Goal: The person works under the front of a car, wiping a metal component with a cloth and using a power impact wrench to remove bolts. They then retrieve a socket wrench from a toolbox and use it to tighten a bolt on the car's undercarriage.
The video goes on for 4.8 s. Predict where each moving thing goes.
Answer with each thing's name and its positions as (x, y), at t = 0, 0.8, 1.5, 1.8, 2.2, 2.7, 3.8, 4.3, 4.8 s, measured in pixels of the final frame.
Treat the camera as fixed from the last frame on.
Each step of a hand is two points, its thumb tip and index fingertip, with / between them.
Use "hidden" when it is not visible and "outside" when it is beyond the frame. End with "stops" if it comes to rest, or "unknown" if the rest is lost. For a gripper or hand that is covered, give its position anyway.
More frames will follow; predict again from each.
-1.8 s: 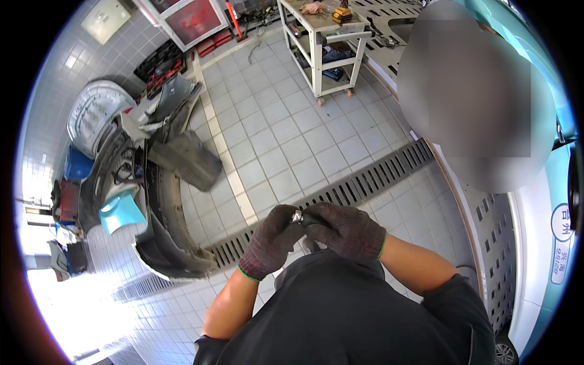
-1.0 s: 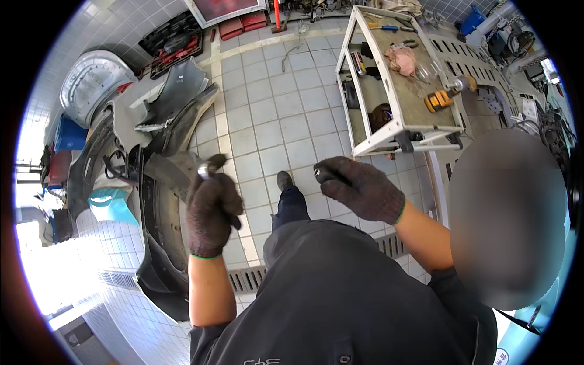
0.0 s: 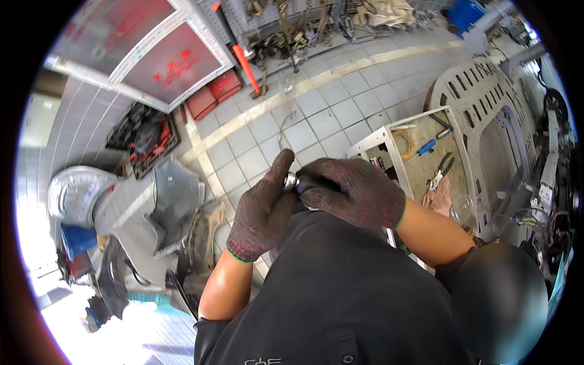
black-handled socket driver: (308, 184) (376, 19) (448, 23) (466, 17) (491, 24) hidden hidden hidden hidden
ratchet wrench with chrome head: (288, 182) (362, 12) (443, 17) (464, 15) (485, 22) hidden hidden hidden hidden
left hand: (287, 201)/(282, 157) (357, 10)/(362, 10) (438, 13)/(442, 15) (461, 11)/(464, 14) (483, 18)/(484, 21) unknown
right hand: (309, 206)/(304, 180) (373, 19)/(373, 15) (445, 17)/(444, 22) (464, 12)/(465, 18) (491, 19)/(487, 20) unknown

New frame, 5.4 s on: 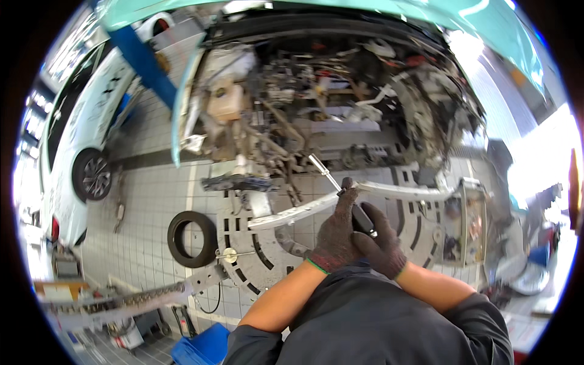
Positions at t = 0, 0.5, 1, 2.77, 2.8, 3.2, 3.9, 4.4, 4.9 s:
black-handled socket driver: (349, 201) (405, 184) (388, 171) (317, 154) (316, 153) (321, 142) (393, 122) (368, 66) (360, 57)
ratchet wrench with chrome head: (371, 235) (390, 212) (386, 194) (343, 157) (342, 153) (343, 124) (362, 93) (369, 81) (359, 74)
left hand: (372, 236)/(352, 188) (349, 205)/(344, 182) (341, 200)/(333, 195) (312, 215)/(305, 213) (313, 215)/(306, 214) (313, 216)/(306, 216) (310, 223)/(301, 223) (302, 231)/(295, 232) (297, 235)/(294, 235)
right hand: (360, 235)/(365, 206) (402, 201)/(400, 197) (394, 179)/(390, 176) (331, 159)/(324, 151) (331, 157)/(324, 149) (338, 136)/(328, 134) (400, 123)/(394, 118) (370, 72)/(369, 67) (358, 61)/(359, 55)

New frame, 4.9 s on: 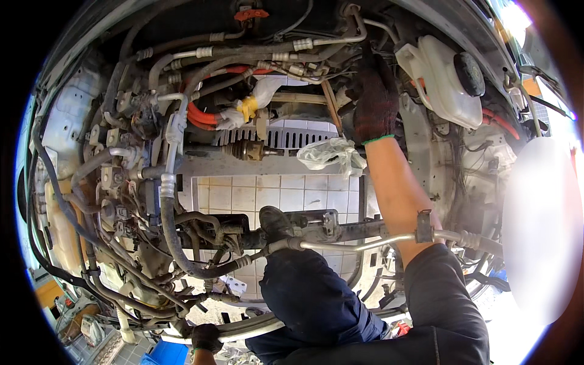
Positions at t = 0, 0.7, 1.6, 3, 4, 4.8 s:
ratchet wrench with chrome head: (350, 105) (346, 92) (323, 94) (309, 92) (347, 100) (345, 100)
left hand: (218, 340)/(215, 335) (218, 341)/(214, 335) (239, 336)/(232, 324) (60, 206)/(47, 188) (64, 210)/(51, 186) (57, 207)/(48, 187)
right hand: (360, 70)/(366, 48) (387, 61)/(372, 44) (346, 78)/(348, 57) (378, 57)/(373, 52) (377, 57)/(372, 53) (388, 53)/(383, 48)

